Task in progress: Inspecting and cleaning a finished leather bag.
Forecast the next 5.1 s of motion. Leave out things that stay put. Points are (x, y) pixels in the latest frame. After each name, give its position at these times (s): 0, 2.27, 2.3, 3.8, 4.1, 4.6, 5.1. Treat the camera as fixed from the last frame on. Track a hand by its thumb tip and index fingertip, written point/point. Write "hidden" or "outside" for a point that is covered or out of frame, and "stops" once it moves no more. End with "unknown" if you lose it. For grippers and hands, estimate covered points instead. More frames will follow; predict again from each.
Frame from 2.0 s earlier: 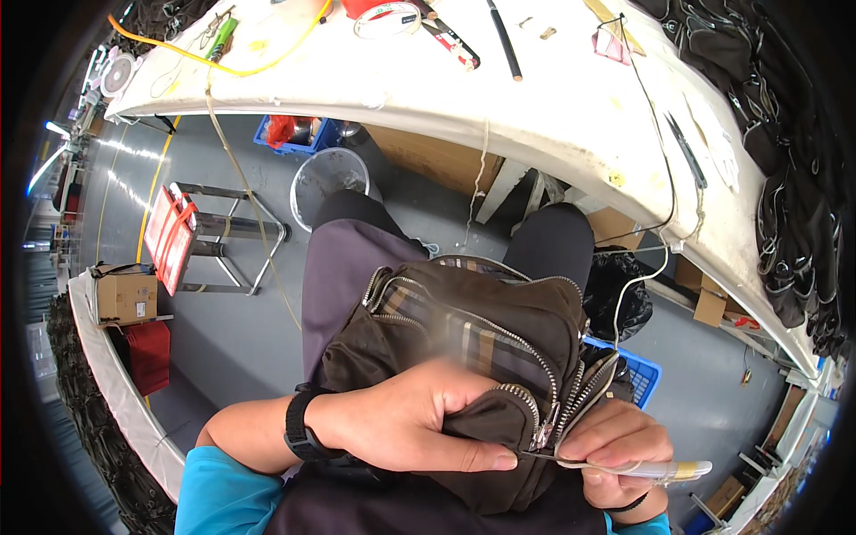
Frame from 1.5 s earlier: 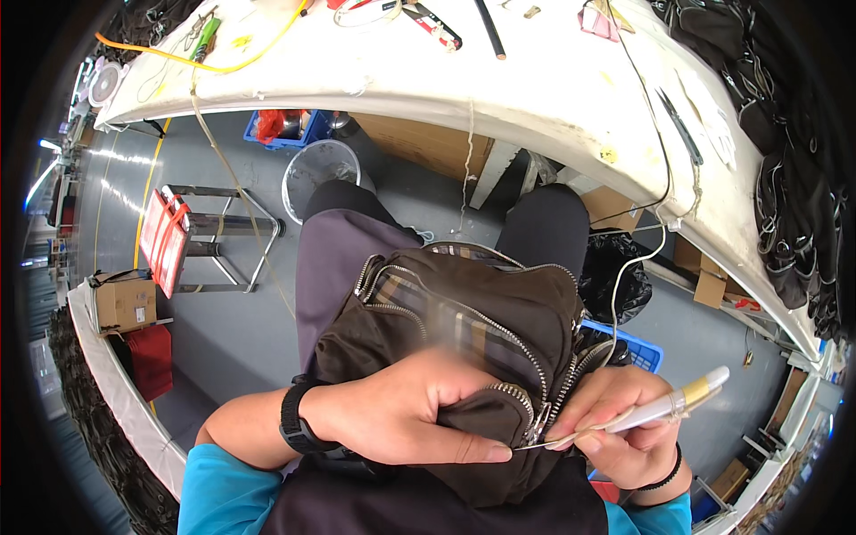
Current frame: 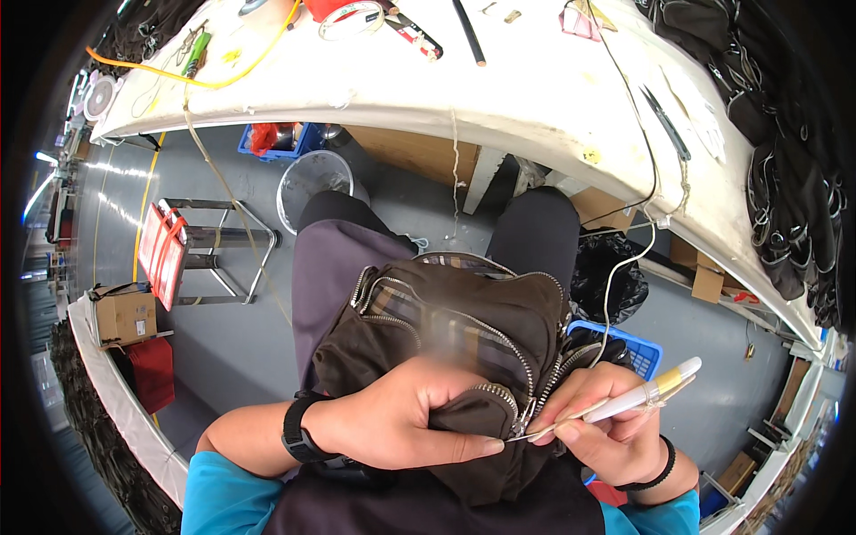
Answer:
dark brown zippered bag: (451, 368) (434, 411) (435, 411) (462, 378) (463, 382) (467, 380) (491, 384)
white corded needle-tip pen tool: (626, 400) (589, 450) (589, 446) (585, 497) (608, 411) (569, 391) (749, 298)
left hand: (491, 453)/(500, 433) (436, 420)/(432, 418) (440, 425)/(435, 423) (495, 419)/(475, 420) (496, 423)/(477, 424) (487, 426)/(468, 429) (479, 433)/(449, 414)
right hand: (556, 430)/(565, 416) (513, 434)/(553, 406) (513, 430)/(553, 402) (511, 485)/(530, 464) (533, 440)/(525, 431) (520, 426)/(506, 423) (717, 275)/(709, 266)

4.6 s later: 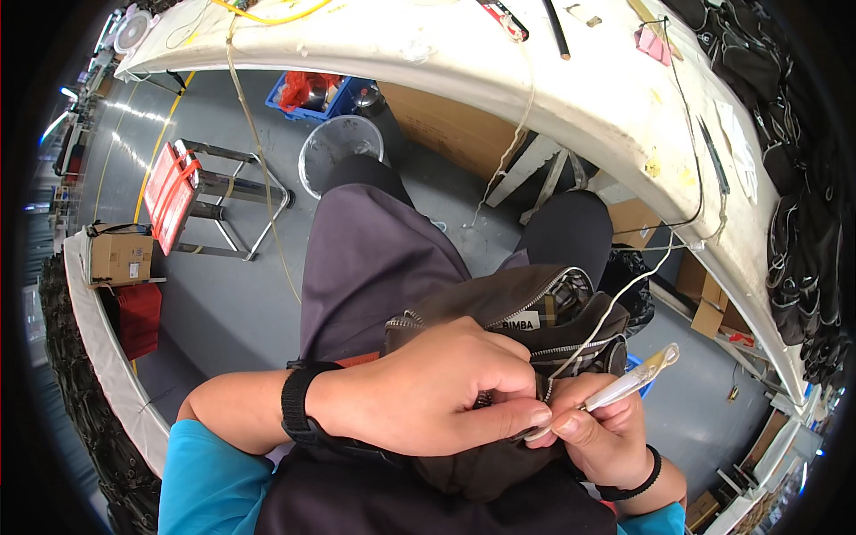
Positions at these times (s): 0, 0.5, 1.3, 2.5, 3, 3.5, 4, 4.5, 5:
dark brown zippered bag: (515, 368) (544, 374) (546, 370) hidden (522, 370) (523, 369) (524, 368) (521, 365) (531, 369)
white corded needle-tip pen tool: (615, 389) (774, 326) hidden hidden hidden hidden hidden hidden (689, 251)
black thread snips: (714, 158) (714, 158) (715, 154) (613, 421) (604, 418) (612, 416) (600, 417) (598, 413) (716, 176)
left hand: (532, 418)/(510, 421) (525, 425)/(496, 402) (535, 403)/(513, 396) unknown
right hand: (563, 421)/(547, 418) (744, 302)/(738, 293) (710, 168)/(712, 148) (594, 440)/(624, 397) (585, 436)/(618, 396) (591, 435)/(626, 391) (582, 436)/(614, 394) (583, 430)/(614, 389) (718, 186)/(720, 186)

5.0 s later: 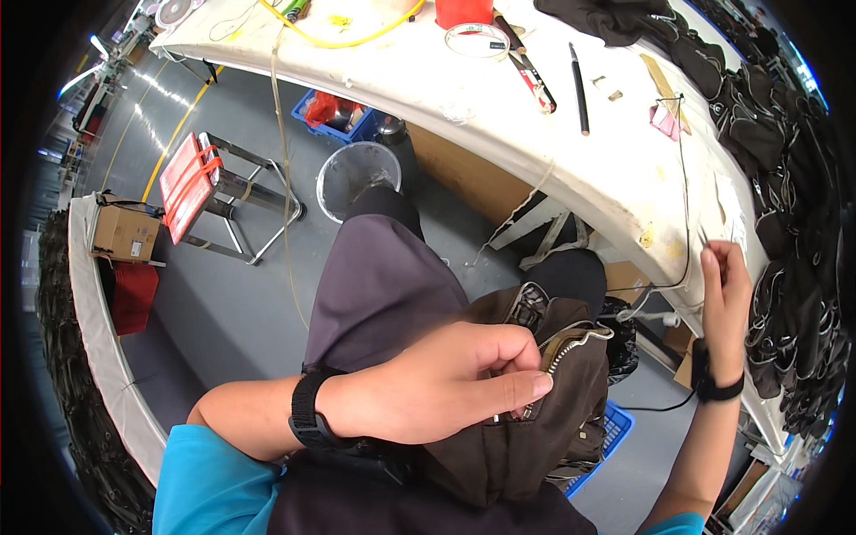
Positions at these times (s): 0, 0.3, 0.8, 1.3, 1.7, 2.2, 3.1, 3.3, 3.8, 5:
dark brown zippered bag: (522, 401) (512, 399) (474, 365) (436, 316) (401, 305) (381, 272) (388, 285) (383, 303) (386, 314) (529, 299)
green long-nozzle air blow gun: (294, 7) (294, 7) (294, 7) outside outside (225, 10) (209, 356) (215, 367) (220, 380) (266, 360)
left hand: (543, 387)/(523, 399) (537, 377)/(521, 387) (309, 76)/(304, 70) (304, 13)/(287, 6) (323, 9)/(299, 7) (233, 28)/(232, 34) (217, 394)/(216, 370) (220, 405)/(222, 376) (224, 410)/(229, 384) (263, 386)/(270, 374)
right hand: (706, 254)/(709, 254) (652, 296)/(668, 239) (511, 419)/(518, 391) (471, 354)/(488, 331) (441, 346)/(453, 325) (394, 326)/(408, 302) (411, 290)/(417, 285) (413, 306)/(420, 309) (432, 310)/(428, 310) (609, 268)/(594, 284)

